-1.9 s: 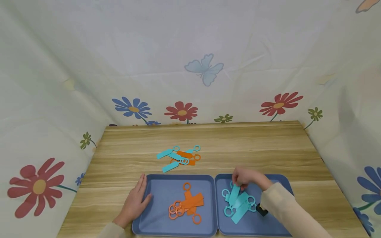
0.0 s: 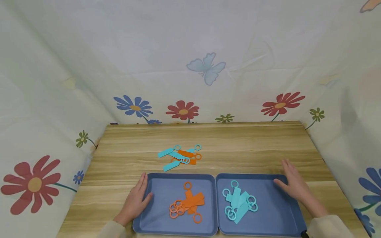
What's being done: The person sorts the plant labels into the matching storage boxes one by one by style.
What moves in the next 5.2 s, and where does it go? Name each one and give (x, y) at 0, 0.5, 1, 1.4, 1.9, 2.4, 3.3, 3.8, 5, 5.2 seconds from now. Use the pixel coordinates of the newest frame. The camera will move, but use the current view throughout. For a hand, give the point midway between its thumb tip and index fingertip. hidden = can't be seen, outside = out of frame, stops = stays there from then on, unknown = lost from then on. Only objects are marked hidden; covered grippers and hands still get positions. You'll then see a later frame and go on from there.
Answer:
turquoise plant label: (168, 152) (168, 152) (168, 152) (168, 152) (168, 152) (168, 152) (169, 151) (170, 152) (198, 150) (205, 155)
left hand: (147, 182) (147, 182) (147, 182) (148, 182) (149, 178) (153, 153) (160, 153) (160, 155) (187, 154) (194, 158)
right hand: (272, 168) (278, 180) (281, 182) stops

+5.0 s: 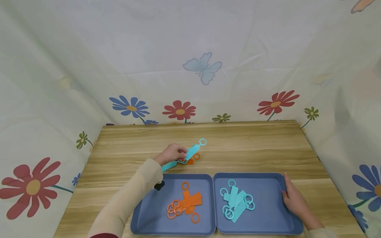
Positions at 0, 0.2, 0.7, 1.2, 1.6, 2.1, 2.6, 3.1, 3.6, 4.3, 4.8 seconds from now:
turquoise plant label: (195, 150) (202, 155) (221, 171) (236, 189) (241, 198) (241, 205) (242, 208) (240, 210) stops
left hand: (184, 154) (191, 158) (206, 173) (220, 186) (226, 192) (224, 195) (223, 194) (225, 172) (192, 137) (174, 146) (171, 155)

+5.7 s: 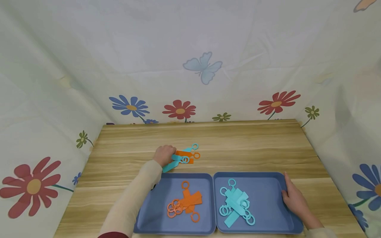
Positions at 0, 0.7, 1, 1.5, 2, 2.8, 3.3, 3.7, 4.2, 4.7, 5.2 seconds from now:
turquoise plant label: (177, 158) (182, 155) (189, 153) (202, 158) (218, 169) (235, 192) (235, 198) stops
left hand: (169, 156) (174, 154) (181, 153) (194, 157) (209, 168) (225, 188) (225, 191) (222, 191) (223, 192) (225, 177) (196, 143)

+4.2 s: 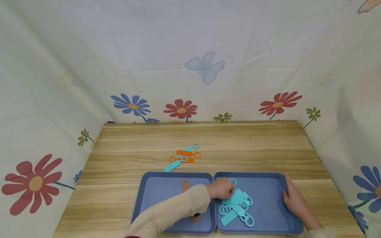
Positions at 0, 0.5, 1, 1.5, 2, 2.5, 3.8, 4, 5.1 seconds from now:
turquoise plant label: (175, 165) (175, 165) (175, 165) (175, 165) (175, 165) (174, 165) (181, 160) (187, 158) (214, 170)
left hand: (223, 192) (226, 177) (197, 143) (180, 144) (172, 155) (170, 164) (175, 158) (181, 157) (206, 169)

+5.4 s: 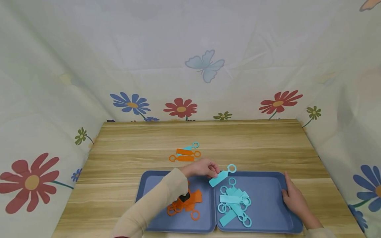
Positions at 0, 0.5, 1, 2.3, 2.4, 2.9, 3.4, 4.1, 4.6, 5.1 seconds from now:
turquoise plant label: (222, 176) (233, 189) (235, 198) stops
left hand: (213, 174) (224, 186) (227, 193) (208, 151) (202, 148) (188, 146) (181, 148) (181, 152) stops

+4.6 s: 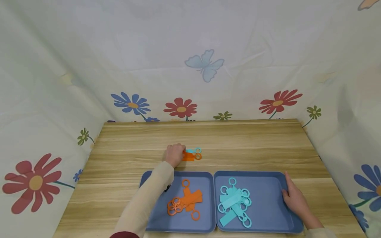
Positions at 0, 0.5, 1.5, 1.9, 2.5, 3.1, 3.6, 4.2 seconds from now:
orange plant label: (189, 155) (190, 153) (198, 164) (195, 180) (187, 196) stops
left hand: (181, 152) (182, 152) (189, 165) (186, 179) (178, 192) (176, 192) (181, 175) (179, 144)

